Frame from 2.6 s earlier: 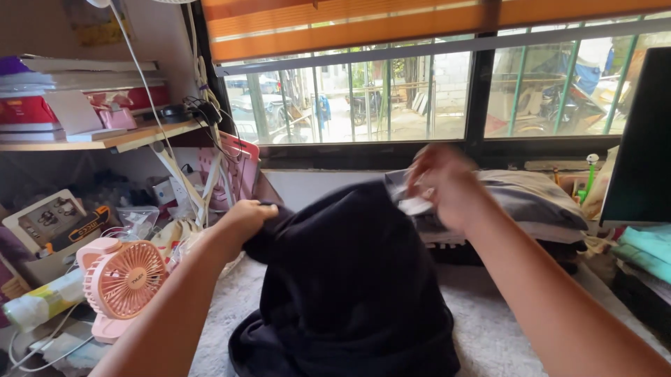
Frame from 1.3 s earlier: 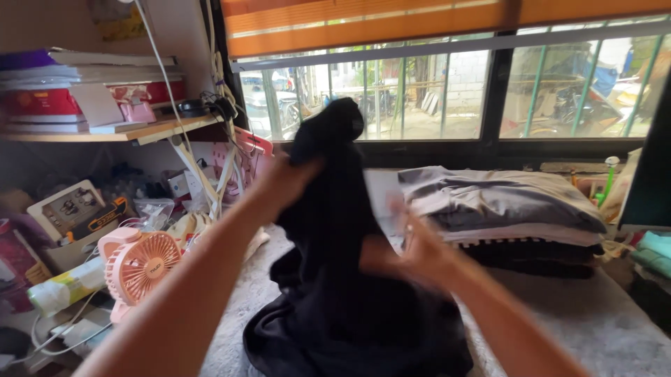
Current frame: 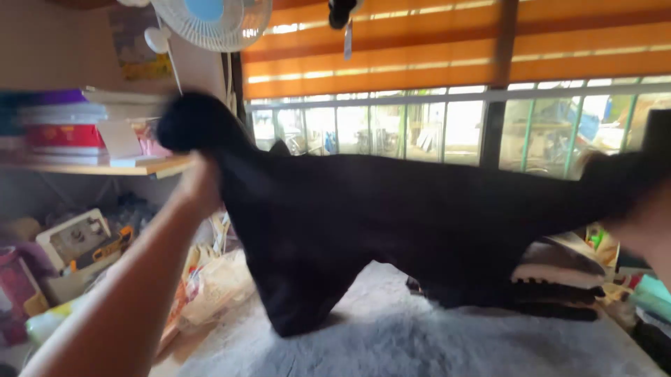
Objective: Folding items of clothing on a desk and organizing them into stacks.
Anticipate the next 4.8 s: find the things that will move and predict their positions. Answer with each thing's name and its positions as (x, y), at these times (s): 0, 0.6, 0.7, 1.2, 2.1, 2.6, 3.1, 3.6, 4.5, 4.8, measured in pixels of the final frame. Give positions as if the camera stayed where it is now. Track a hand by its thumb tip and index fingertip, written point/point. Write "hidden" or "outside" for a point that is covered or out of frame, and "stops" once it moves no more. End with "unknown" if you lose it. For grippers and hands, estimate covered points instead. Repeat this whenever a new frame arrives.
dark navy polo shirt: (377, 215) (393, 330) (397, 324) (368, 328) (364, 348) (374, 354) (375, 348) (385, 342) (372, 341) (374, 338)
left hand: (223, 138)/(246, 135) (289, 315)/(281, 315) (309, 308)/(297, 297) (245, 346)/(233, 341) (249, 332)/(250, 325) (263, 332)/(262, 324) (269, 332)/(266, 321) (270, 324)/(267, 320) (248, 316)/(255, 315) (247, 307)/(246, 305)
right hand: (560, 187)/(556, 181) (496, 310)/(506, 301) (485, 320)/(506, 304) (485, 327)/(482, 322) (276, 322)/(285, 319) (272, 317)/(274, 320) (276, 320)/(275, 325) (279, 325)/(278, 323) (255, 320)/(263, 314) (264, 316)/(269, 310)

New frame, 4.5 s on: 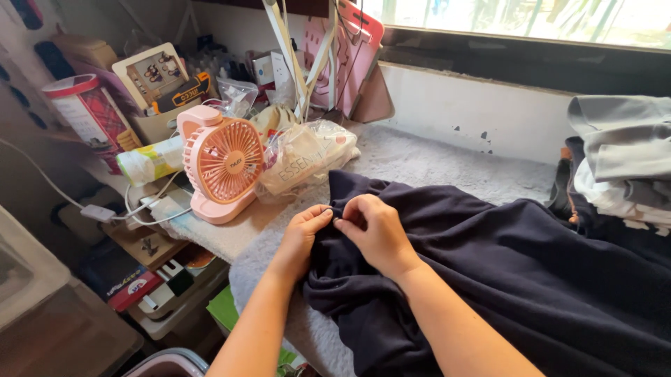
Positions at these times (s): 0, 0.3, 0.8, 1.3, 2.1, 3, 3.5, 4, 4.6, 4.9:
dark navy polo shirt: (493, 283) (496, 280) (487, 299) (503, 349) (535, 366) (576, 274) (574, 251) (566, 283) (607, 272) (633, 200)
left hand: (329, 212)/(336, 212) (328, 201)/(327, 198) (430, 210)/(430, 200) (424, 259)/(409, 244) (506, 252)/(505, 249) (378, 107)/(382, 109) (388, 43)/(376, 26) (380, 183)/(374, 183) (400, 152)/(398, 153) (348, 45)/(340, 44)
right hand: (339, 221)/(350, 216) (351, 220)/(359, 214) (639, 307)/(661, 295) (649, 350)/outside outside outside outside outside outside outside

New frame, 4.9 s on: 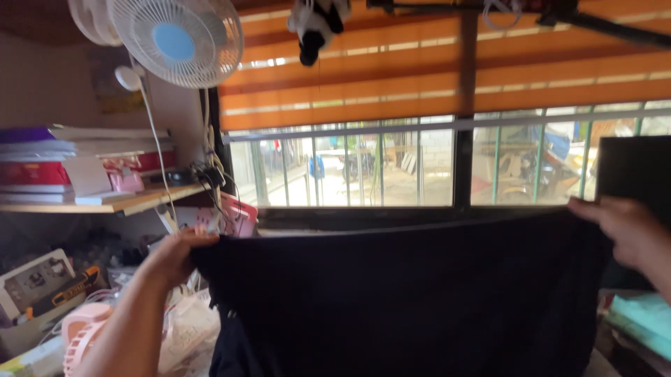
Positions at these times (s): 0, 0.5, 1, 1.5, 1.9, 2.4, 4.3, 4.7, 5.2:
dark navy polo shirt: (404, 304) (401, 210) (390, 277) (375, 279) (355, 300) (389, 248) outside (390, 358) (397, 373)
left hand: (213, 235)/(207, 234) (154, 136)/(152, 125) (179, 234)/(181, 232) (149, 226)/(146, 221) (151, 217)/(143, 213) (145, 191)/(158, 181) (177, 343)/(176, 343) (337, 333)/(322, 303) (334, 363)/(321, 334)
right hand: (577, 204)/(587, 207) (602, 111)/(606, 109) (586, 157)/(597, 160) (573, 176)/(550, 165) (552, 187)/(542, 193) (613, 134)/(610, 126) (628, 368)/(626, 371) (402, 340)/(410, 302) (462, 370)/(470, 340)

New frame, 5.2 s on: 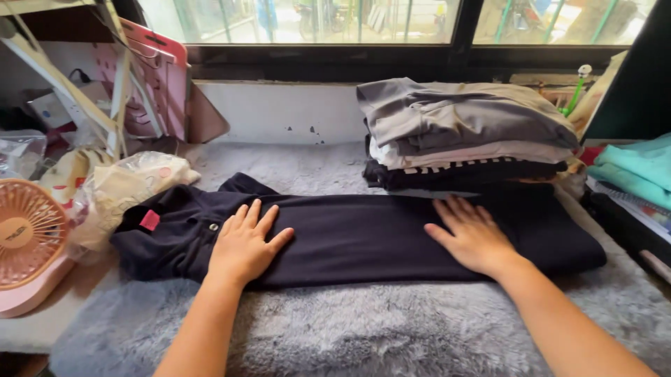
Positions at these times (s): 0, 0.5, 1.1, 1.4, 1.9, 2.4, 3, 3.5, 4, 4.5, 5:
dark navy polo shirt: (362, 239) (353, 237) (357, 218) (343, 221) (346, 220) (323, 224) (403, 37) outside outside outside (326, 227)
left hand: (290, 234)/(273, 205) (247, 210)/(242, 202) (196, 224)/(181, 217) (212, 229)/(193, 264) (221, 226)/(230, 208) (206, 251)/(228, 200) outside unknown
right hand: (429, 229)/(438, 201) (319, 240)/(317, 205) (243, 201)/(253, 178) (251, 198)/(260, 175) (248, 199)/(257, 174) (261, 188)/(246, 191) outside unknown

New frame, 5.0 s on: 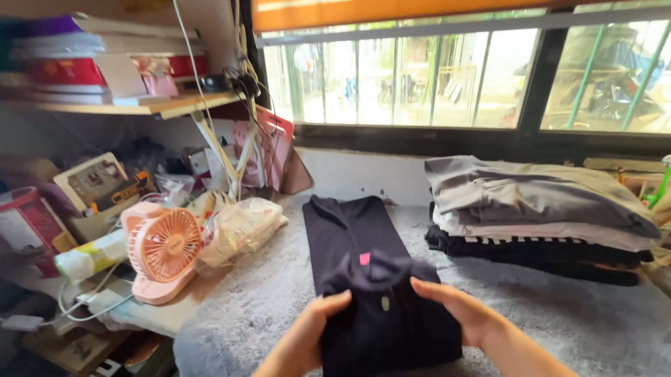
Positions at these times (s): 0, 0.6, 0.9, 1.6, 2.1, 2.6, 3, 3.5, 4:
dark navy polo shirt: (372, 288) (368, 271) (378, 275) (392, 272) (396, 277) (384, 292) (387, 311) (362, 265) (359, 262)
left hand: (348, 295)/(370, 305) (336, 215)/(325, 220) (353, 218)/(348, 215) (362, 185)/(356, 187) (362, 226)/(363, 235) (364, 307)/(368, 290) (342, 303)/(357, 271) (320, 235)/(305, 229) (314, 221)/(295, 199)
right hand: (413, 284)/(394, 300) (399, 257)/(385, 265) (400, 252)/(390, 262) (425, 247)/(414, 255) (433, 241)/(415, 245) (404, 276)/(390, 286) (421, 292)/(409, 286) (363, 229)/(363, 225) (364, 212)/(367, 184)

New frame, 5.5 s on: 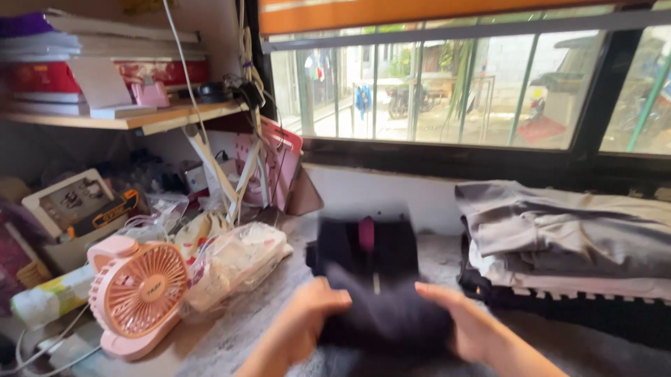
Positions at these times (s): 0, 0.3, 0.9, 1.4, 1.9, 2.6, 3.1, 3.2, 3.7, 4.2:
dark navy polo shirt: (377, 293) (379, 320) (416, 322) (442, 326) (434, 345) (439, 340) (447, 344) (447, 347) (441, 318) (450, 345)
left hand: (344, 298)/(338, 296) (338, 308)/(364, 320) (408, 343)/(427, 322) (350, 269)/(345, 256) (370, 270)/(366, 262) (374, 271)/(376, 267) (403, 306)/(393, 306) (353, 259)/(365, 247) (317, 244)/(324, 234) (338, 294)/(366, 264)
right hand: (418, 284)/(399, 293) (419, 330)/(404, 325) (468, 303)/(445, 320) (549, 341)/(520, 327) (527, 330)/(489, 319) (553, 349)/(512, 323) (556, 349)/(510, 330) (556, 354)/(511, 332) (583, 315)/(537, 272) (572, 329)/(522, 300)

